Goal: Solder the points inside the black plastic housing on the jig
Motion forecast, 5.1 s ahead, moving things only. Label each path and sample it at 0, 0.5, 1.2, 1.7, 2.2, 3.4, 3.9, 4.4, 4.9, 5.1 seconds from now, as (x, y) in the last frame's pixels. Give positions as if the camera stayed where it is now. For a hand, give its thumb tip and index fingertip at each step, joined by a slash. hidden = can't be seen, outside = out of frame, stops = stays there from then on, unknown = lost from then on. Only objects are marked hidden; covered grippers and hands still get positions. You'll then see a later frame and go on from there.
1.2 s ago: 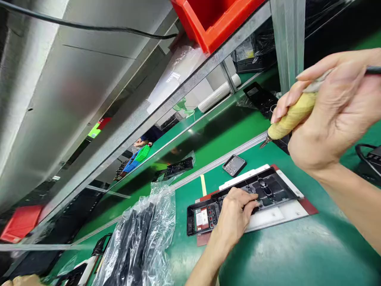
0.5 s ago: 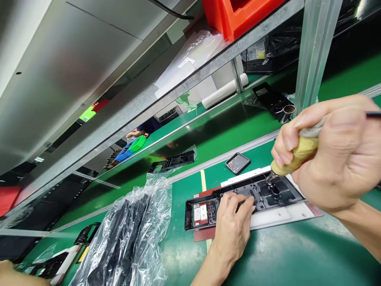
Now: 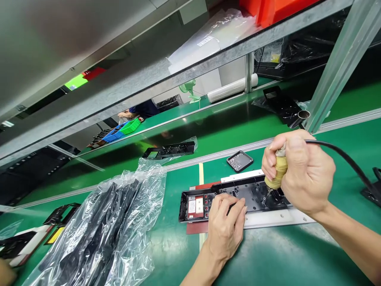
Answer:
soldering iron with yellow wrapped handle: (278, 168) (268, 172) (269, 173) (267, 173) (269, 172) (272, 171) (273, 171) (274, 171) stops
left hand: (240, 209)/(248, 201) (239, 208)/(247, 201) (235, 183)/(239, 181) (239, 159)/(236, 154) (243, 163)/(242, 164) (255, 185)/(262, 182) (252, 181)/(258, 177) (239, 160)/(236, 157) (239, 159)/(236, 160) (234, 175)/(233, 176)
right hand: (290, 139)/(274, 149) (275, 145)/(263, 154) (271, 153)/(262, 156) (270, 156)/(260, 157) (274, 155)/(263, 156) (282, 151)/(271, 153) (282, 152)/(271, 152) stops

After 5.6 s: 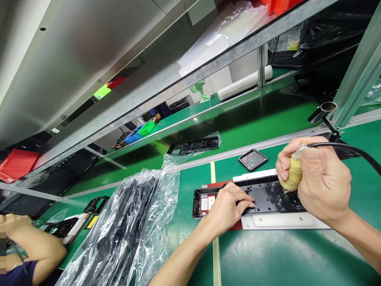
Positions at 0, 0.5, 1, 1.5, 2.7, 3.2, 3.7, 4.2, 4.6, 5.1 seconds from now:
left hand: (254, 202)/(259, 203) (252, 207)/(257, 201) (243, 189)/(247, 185) (250, 160)/(246, 156) (249, 186)/(253, 190) (248, 188)/(254, 187) (243, 193)/(253, 188) (227, 198)/(236, 190) (228, 204)/(238, 195) (229, 207)/(237, 198)

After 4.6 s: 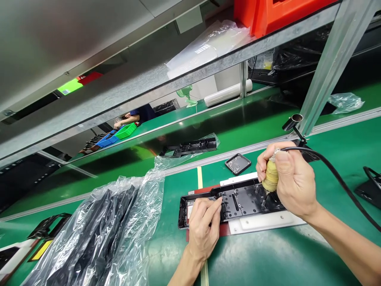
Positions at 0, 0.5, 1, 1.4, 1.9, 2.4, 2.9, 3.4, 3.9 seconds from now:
left hand: (216, 209)/(225, 199) (216, 212)/(225, 203) (217, 213)/(225, 204) (218, 214)/(226, 204) (219, 214)/(228, 204) (220, 214)/(229, 204) stops
right hand: (275, 155)/(266, 157) (275, 154)/(267, 161) (274, 155)/(264, 159) (272, 155)/(263, 160) (273, 155)/(266, 163) (275, 155)/(268, 164) (281, 148)/(265, 156) (269, 148)/(256, 149) (269, 149)/(262, 156)

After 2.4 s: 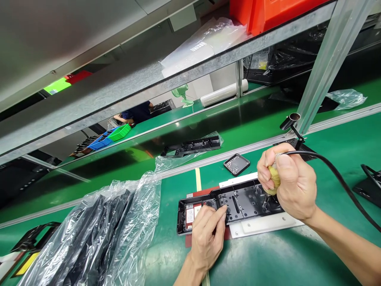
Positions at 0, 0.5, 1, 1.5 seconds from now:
right hand: (277, 155)/(269, 165) (283, 149)/(267, 156) (270, 148)/(257, 150) (270, 149)/(264, 157)

